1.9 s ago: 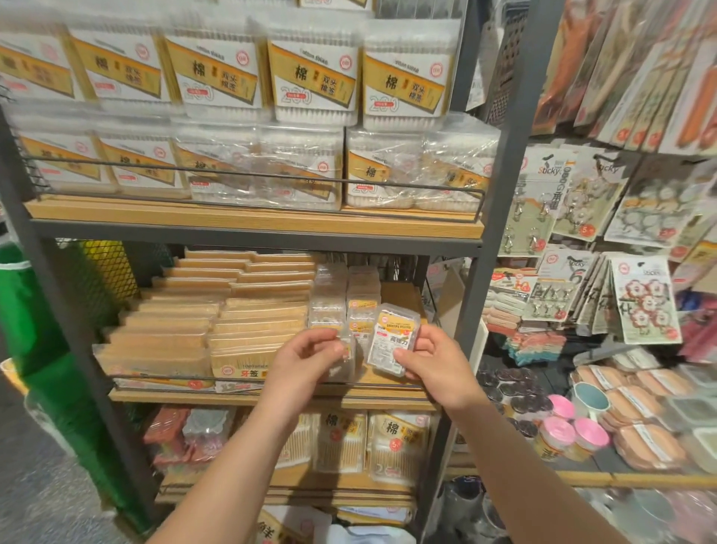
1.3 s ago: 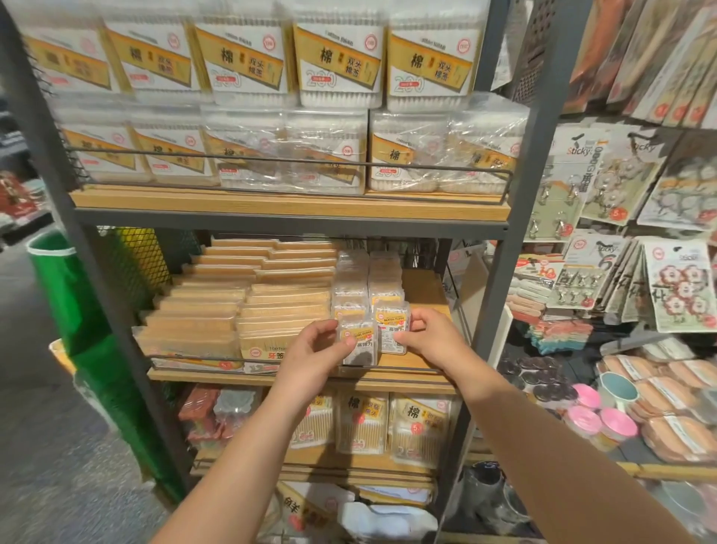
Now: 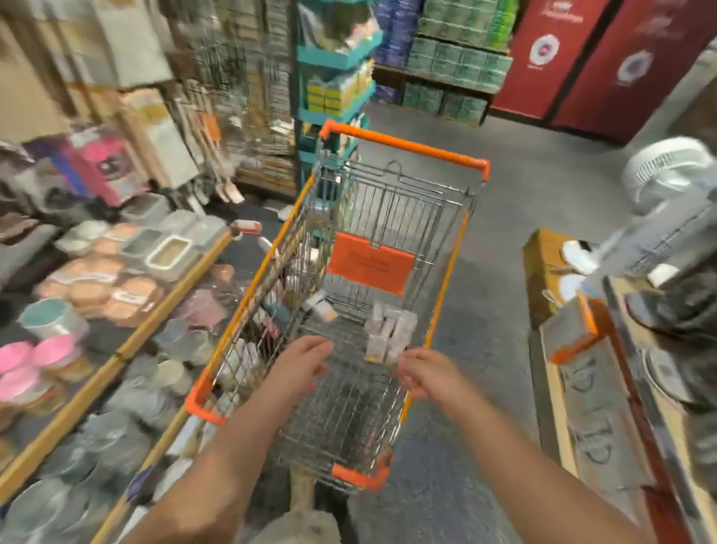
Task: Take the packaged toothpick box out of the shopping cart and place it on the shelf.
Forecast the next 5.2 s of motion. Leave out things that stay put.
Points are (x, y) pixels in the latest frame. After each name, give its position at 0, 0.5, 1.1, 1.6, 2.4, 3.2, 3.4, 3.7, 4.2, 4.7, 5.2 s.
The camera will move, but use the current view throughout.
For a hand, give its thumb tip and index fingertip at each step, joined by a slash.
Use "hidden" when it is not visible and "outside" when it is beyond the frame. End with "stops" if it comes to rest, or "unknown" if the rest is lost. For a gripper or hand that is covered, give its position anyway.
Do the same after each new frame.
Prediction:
clear toothpick box with yellow label: hidden hidden (369, 337) (334, 337) (315, 351) (316, 350) (320, 354) (316, 356) (312, 355) (295, 334) outside
clear toothpick box with yellow label: hidden hidden (369, 299) (369, 299) (369, 328) (320, 313) (324, 321) (322, 323) (317, 323) (311, 314) outside
clear toothpick box with yellow label: hidden hidden (379, 335) (379, 335) (379, 335) (379, 335) (379, 335) (373, 353) (355, 357) (350, 317) (73, 432)
left hand: (331, 341)/(332, 341) (337, 289)/(337, 292) (338, 341)/(337, 346) (335, 335)/(324, 334) (313, 337)/(316, 344) (317, 327)/(313, 340) (323, 341)/(312, 341) (324, 339)/(314, 347) (320, 339)/(308, 343) (317, 310)/(301, 312) outside
right hand: (393, 365)/(397, 369) (368, 315)/(367, 326) (356, 335)/(379, 333) (348, 325)/(337, 343) (373, 334)/(390, 334) (327, 341)/(331, 339) (357, 340)/(359, 345) (364, 355)/(384, 355) (352, 350)/(368, 355) (352, 301)/(360, 301) (73, 389)/(101, 390)

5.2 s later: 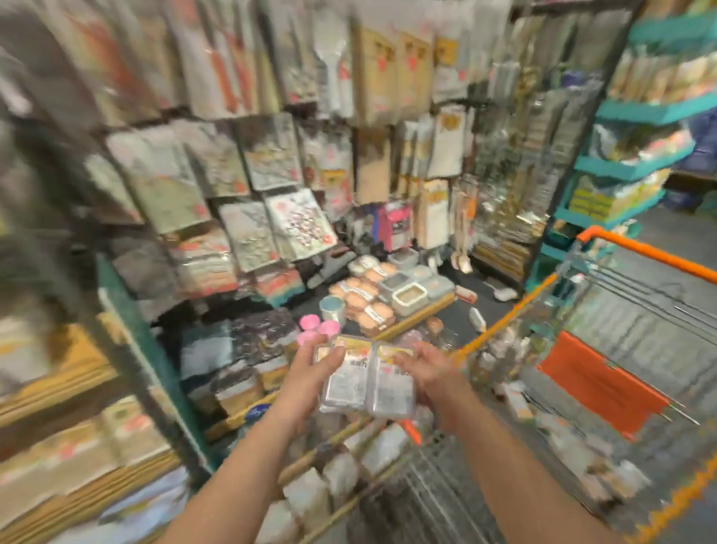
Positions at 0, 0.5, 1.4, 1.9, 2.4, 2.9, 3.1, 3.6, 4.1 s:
clear toothpick box with yellow label: (333, 381) outside outside outside outside (31, 284) (50, 285) (60, 298) (23, 304)
clear toothpick box with yellow label: (350, 374) outside outside outside outside (15, 365) outside stops
clear toothpick box with yellow label: (393, 380) (43, 426) outside outside outside (4, 361) stops
left hand: (351, 350)/(336, 342) outside outside outside outside (19, 282)/(22, 285) (41, 272)/(50, 259) (59, 292)/(62, 278) (26, 287)/(47, 283)
right hand: (388, 357)/(399, 365) (77, 395)/(88, 390) (1, 360)/(10, 333) outside/(11, 324) outside (40, 365)/(75, 351) (24, 369)/(72, 359) (43, 370)/(70, 360) (37, 362)/(58, 348)

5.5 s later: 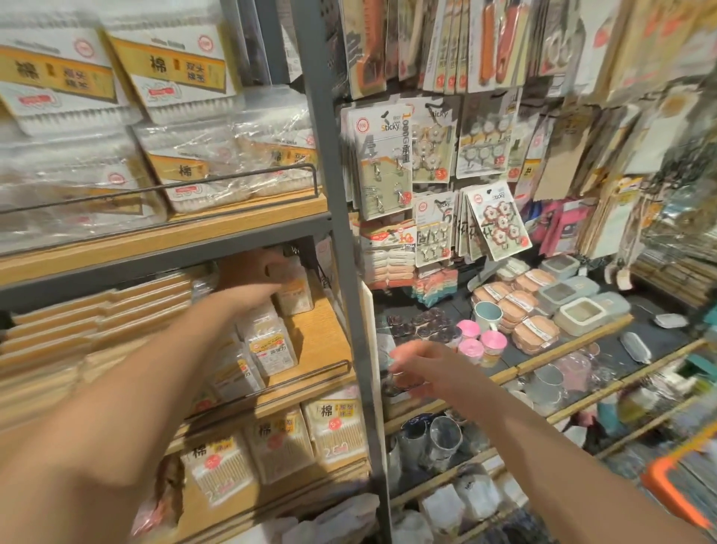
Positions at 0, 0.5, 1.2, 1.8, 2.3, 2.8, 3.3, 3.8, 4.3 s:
clear toothpick box with yellow label: (291, 289) (357, 311) hidden hidden hidden hidden hidden hidden hidden
left hand: (299, 280)/(284, 267) (496, 388)/(477, 369) outside outside outside outside outside outside outside
right hand: (392, 362)/(391, 366) (582, 419)/(568, 416) outside outside outside outside outside outside outside

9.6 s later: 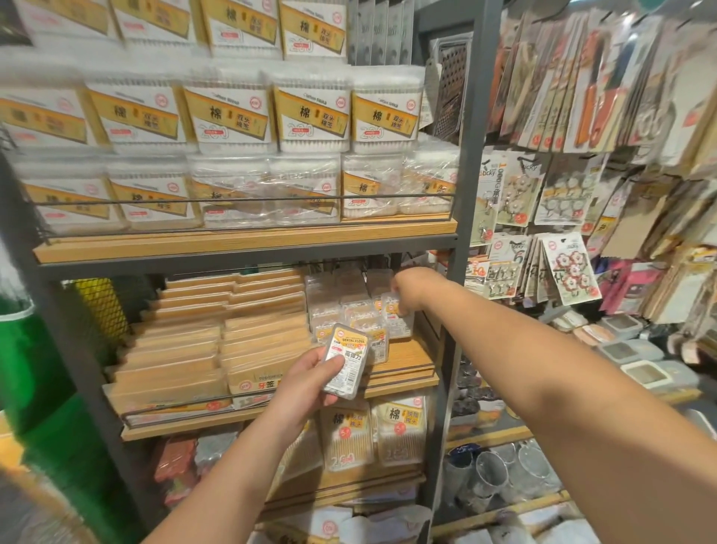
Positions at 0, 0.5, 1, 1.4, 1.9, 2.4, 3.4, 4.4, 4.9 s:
clear toothpick box with yellow label: (345, 361) (340, 368) (386, 353) (417, 319) (402, 328) (402, 331) hidden hidden hidden
left hand: (344, 360)/(348, 353) (338, 367)/(341, 359) (387, 359)/(380, 343) (377, 311)/(367, 294) (379, 333)/(366, 317) (384, 331)/(374, 314) outside outside outside
right hand: (400, 311)/(397, 293) (395, 313)/(389, 299) (393, 335)/(382, 314) (419, 322)/(405, 295) (405, 327)/(398, 306) (411, 320)/(399, 301) outside outside outside

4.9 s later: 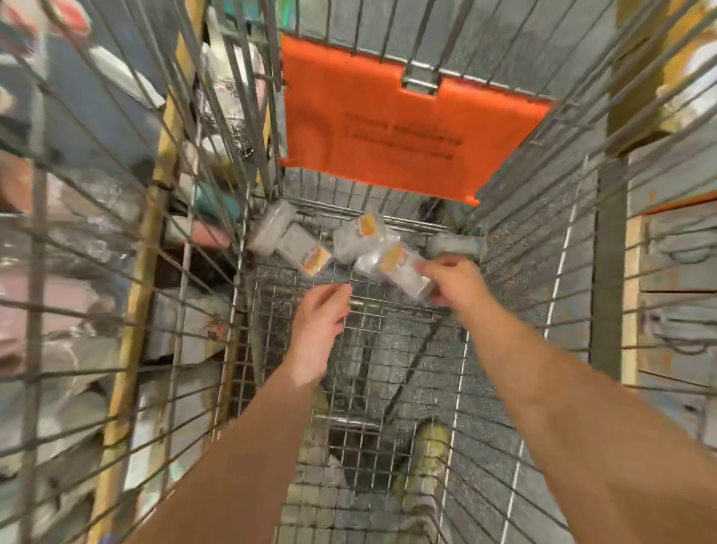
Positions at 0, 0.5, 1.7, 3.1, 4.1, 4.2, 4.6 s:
clear toothpick box with yellow label: (406, 270) (349, 292) (317, 317) (326, 328) (314, 349) (318, 350) (353, 428)
clear toothpick box with yellow label: (455, 247) (453, 246) (343, 311) (332, 330) (318, 345) (322, 346) (364, 445)
clear toothpick box with yellow label: (358, 237) (358, 237) (358, 237) (334, 311) (321, 334) (327, 336) (353, 385)
clear toothpick box with yellow label: (374, 259) (374, 259) (374, 259) (374, 259) (399, 254) (402, 267) (452, 318)
left hand: (349, 285)/(348, 285) (347, 287)/(350, 275) (314, 282)/(339, 288) (313, 295)/(344, 288) (333, 337)/(309, 318) (334, 342)/(314, 321) (405, 467)/(332, 346)
right hand: (414, 265)/(423, 269) (440, 248)/(453, 241) (353, 286)/(349, 293) (336, 280)/(325, 272) (387, 261)/(398, 263) (413, 269)/(403, 280) (519, 301)/(467, 329)

